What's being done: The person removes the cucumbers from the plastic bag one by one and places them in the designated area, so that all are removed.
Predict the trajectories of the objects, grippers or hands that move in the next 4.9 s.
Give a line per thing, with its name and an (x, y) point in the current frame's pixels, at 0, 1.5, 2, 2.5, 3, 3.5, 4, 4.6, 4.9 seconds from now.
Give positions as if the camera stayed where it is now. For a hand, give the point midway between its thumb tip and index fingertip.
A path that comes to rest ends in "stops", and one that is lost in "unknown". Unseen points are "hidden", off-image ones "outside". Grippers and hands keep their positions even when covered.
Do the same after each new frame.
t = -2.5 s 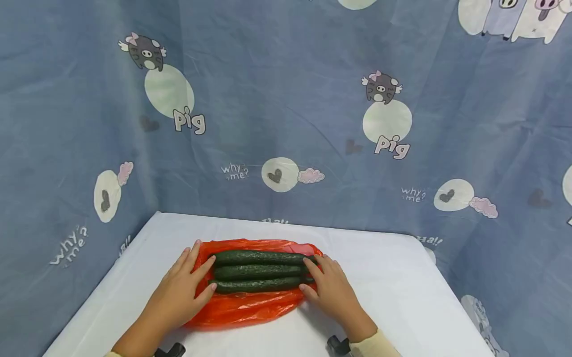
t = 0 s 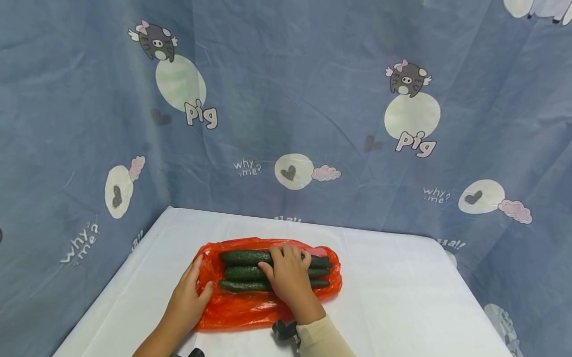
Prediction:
dark green cucumber: (273, 259) (313, 260) (333, 263) (351, 268) (371, 272) (381, 277) (390, 281) (401, 286) (401, 286)
right hand: (256, 257) (292, 256) (311, 258) (331, 263) (349, 268) (359, 269) (364, 272) (373, 276) (372, 277)

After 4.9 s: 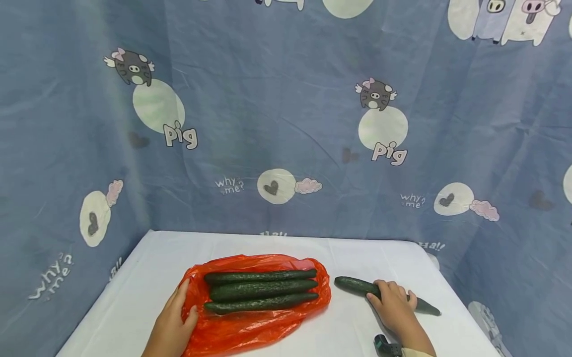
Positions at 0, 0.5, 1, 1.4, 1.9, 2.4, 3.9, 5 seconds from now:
right hand: (360, 286) (358, 286) (350, 278) (328, 276) (278, 272) (246, 277) (242, 291) (247, 287)

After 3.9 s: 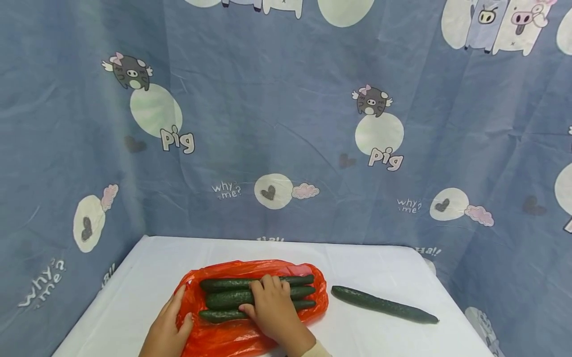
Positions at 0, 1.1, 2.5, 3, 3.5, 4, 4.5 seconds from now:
thick dark green cucumber: (259, 296) (264, 291) (308, 289) (334, 291) (351, 293) (369, 297) (383, 304)
right hand: (238, 297) (244, 293) (286, 288) (310, 289) (326, 291) (341, 294) (356, 301)

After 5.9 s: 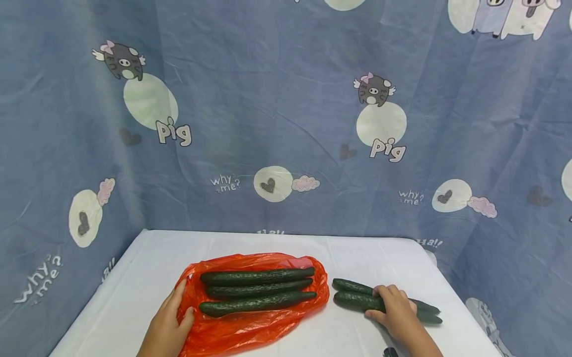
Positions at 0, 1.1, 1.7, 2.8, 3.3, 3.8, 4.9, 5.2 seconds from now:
right hand: (358, 303) (351, 303) (343, 302) (271, 279) (248, 281) (239, 281) (244, 282) (249, 280)

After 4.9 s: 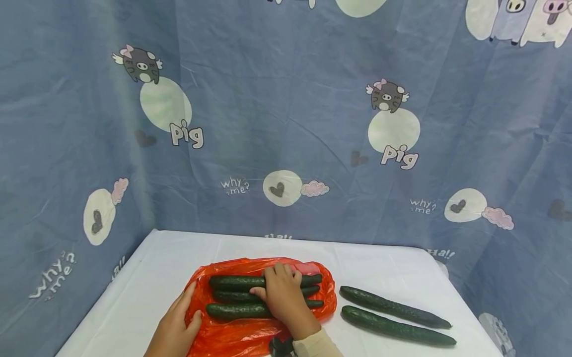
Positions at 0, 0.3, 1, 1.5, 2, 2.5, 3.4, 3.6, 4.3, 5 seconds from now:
slender dark green cucumber: (266, 284) (268, 282) (295, 280) (331, 281) (361, 280) (380, 282) (392, 289) (391, 289) (392, 294) (392, 294)
right hand: (250, 286) (255, 284) (280, 280) (314, 281) (341, 279) (360, 279) (369, 284) (369, 283) (369, 280) (353, 274)

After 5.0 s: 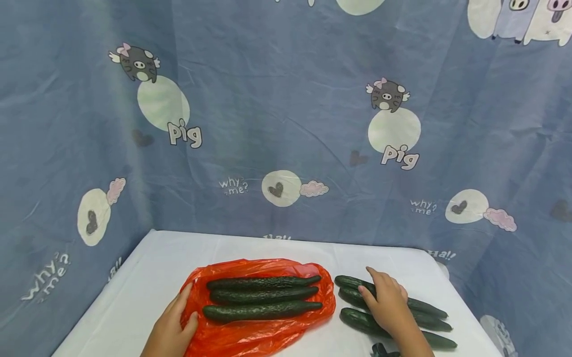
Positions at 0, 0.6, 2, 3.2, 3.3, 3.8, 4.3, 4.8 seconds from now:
right hand: (352, 275) (299, 283) (244, 313) (244, 322) (244, 322) (243, 321) (245, 316) (246, 310)

